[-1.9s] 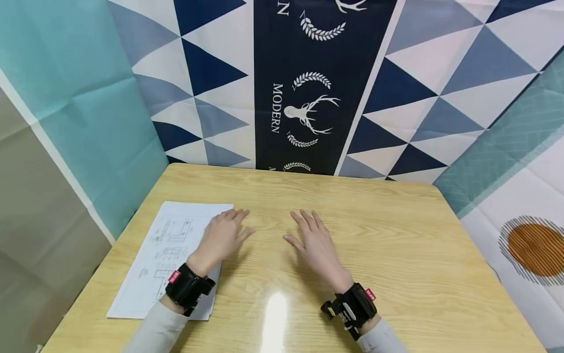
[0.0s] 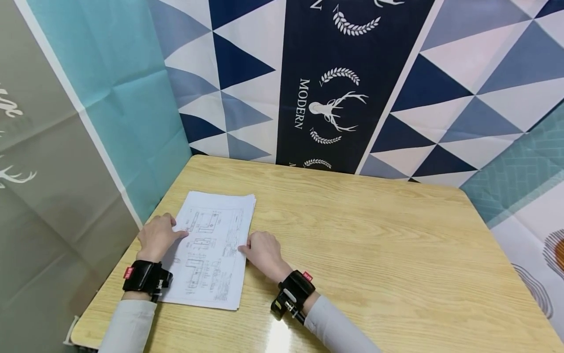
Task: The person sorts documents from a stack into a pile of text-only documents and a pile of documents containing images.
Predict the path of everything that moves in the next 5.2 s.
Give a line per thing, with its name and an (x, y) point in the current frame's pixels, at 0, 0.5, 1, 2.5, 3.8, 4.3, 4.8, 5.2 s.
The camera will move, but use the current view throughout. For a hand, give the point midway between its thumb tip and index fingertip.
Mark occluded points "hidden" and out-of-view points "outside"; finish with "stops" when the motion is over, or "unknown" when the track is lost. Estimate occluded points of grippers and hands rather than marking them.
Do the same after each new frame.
technical drawing sheet: (210, 246) (213, 238) (255, 237) (363, 252) stops
left hand: (188, 231) (189, 219) (228, 213) (338, 233) (218, 221) (186, 235) (181, 237) (179, 237)
right hand: (253, 251) (257, 231) (298, 225) (407, 252) (291, 237) (259, 242) (249, 252) (246, 252)

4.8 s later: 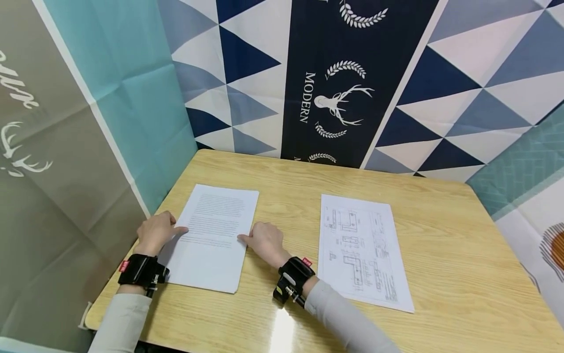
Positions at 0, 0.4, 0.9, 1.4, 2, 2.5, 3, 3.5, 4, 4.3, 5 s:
technical drawing sheet: (361, 248) (361, 248) (361, 248) (361, 248) (361, 248) (361, 248) (361, 248) (378, 252) stops
light text document: (214, 234) (212, 233) (206, 233) (206, 222) (245, 211) (281, 224) (295, 233) (296, 237) (292, 239) stops
left hand: (188, 229) (185, 229) (177, 223) (185, 201) (223, 195) (262, 203) (276, 217) (276, 223) (268, 229) (267, 228) (196, 208)
right hand: (254, 244) (251, 244) (249, 242) (252, 229) (293, 214) (323, 221) (339, 231) (340, 235) (337, 232) (337, 233) (277, 225)

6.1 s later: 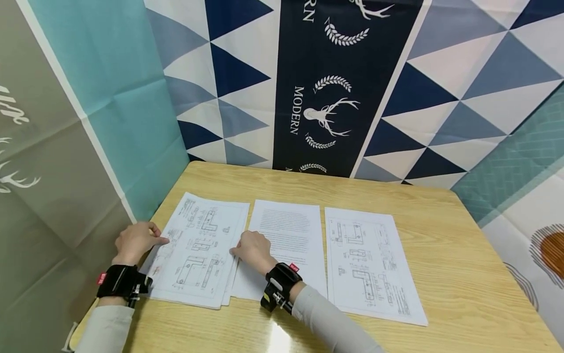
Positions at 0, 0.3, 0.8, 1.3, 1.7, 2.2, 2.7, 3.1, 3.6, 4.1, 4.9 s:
technical drawing with red stamp: (199, 247) (199, 245) (199, 244) (194, 240) (194, 240) (194, 245) (196, 238) (237, 234) (336, 234) (374, 255) (370, 258)
left hand: (171, 241) (170, 239) (169, 232) (166, 228) (168, 232) (171, 236) (171, 228) (211, 216) (307, 216) (345, 234) (344, 244)
right hand: (244, 254) (243, 255) (245, 253) (245, 249) (239, 250) (235, 239) (242, 232) (282, 223) (381, 225) (421, 247) (420, 257)

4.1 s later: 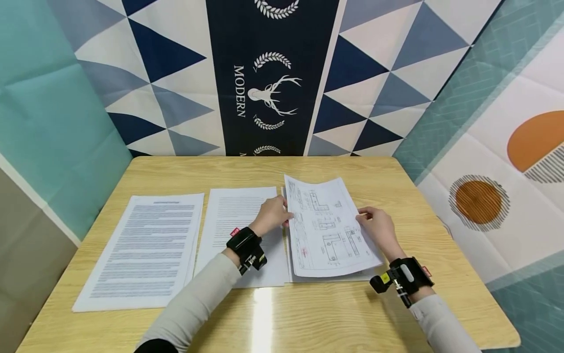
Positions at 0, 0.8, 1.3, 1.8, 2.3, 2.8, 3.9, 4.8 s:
dense text document with title: (150, 248) (150, 248) (150, 248) (150, 248) (150, 248) (132, 244) (132, 238) (184, 211)
left hand: (299, 212) (298, 221) (296, 213) (196, 203) (120, 230) (119, 242) (112, 233) (161, 203)
right hand: (367, 214) (368, 223) (355, 214) (261, 213) (204, 235) (198, 241) (194, 231) (239, 205)

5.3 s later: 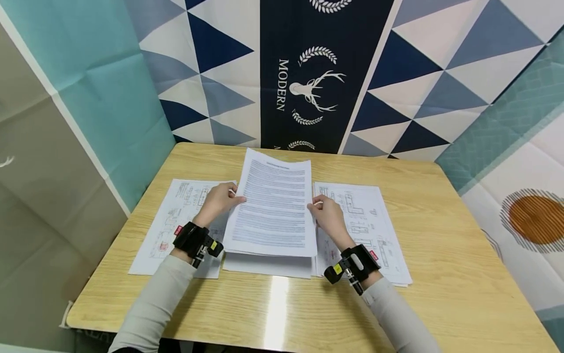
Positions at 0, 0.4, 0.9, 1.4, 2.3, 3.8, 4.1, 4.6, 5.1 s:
dense text document with title: (274, 205) (274, 220) (272, 220) (256, 213) stops
technical drawing with red stamp: (182, 222) (182, 222) (182, 222) (182, 222) (182, 222) (182, 212) (181, 210) (180, 215) (177, 211)
left hand: (250, 197) (252, 213) (250, 220) (244, 209) (162, 221) (156, 202) (154, 202) stops
right hand: (319, 205) (318, 219) (318, 223) (310, 217) (233, 225) (232, 222) (230, 227) stops

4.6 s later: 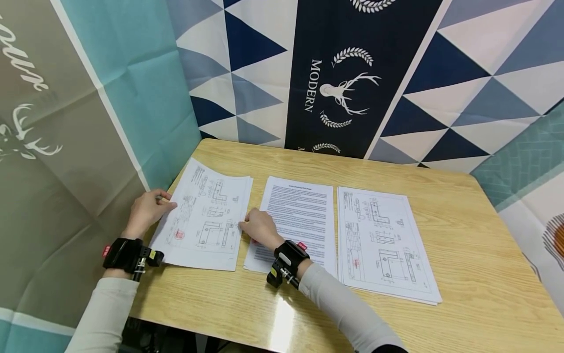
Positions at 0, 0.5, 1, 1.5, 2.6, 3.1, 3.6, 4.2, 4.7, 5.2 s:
technical drawing with red stamp: (208, 214) (205, 211) (205, 211) (210, 206) (208, 216) (209, 224) (219, 215) (330, 209) (387, 234) (389, 242)
left hand: (181, 202) (180, 201) (180, 201) (184, 193) (185, 207) (189, 212) (193, 200) (296, 196) (359, 216) (360, 228)
right hand: (251, 224) (251, 228) (248, 227) (253, 211) (249, 214) (251, 215) (264, 203) (374, 204) (433, 236) (436, 244)

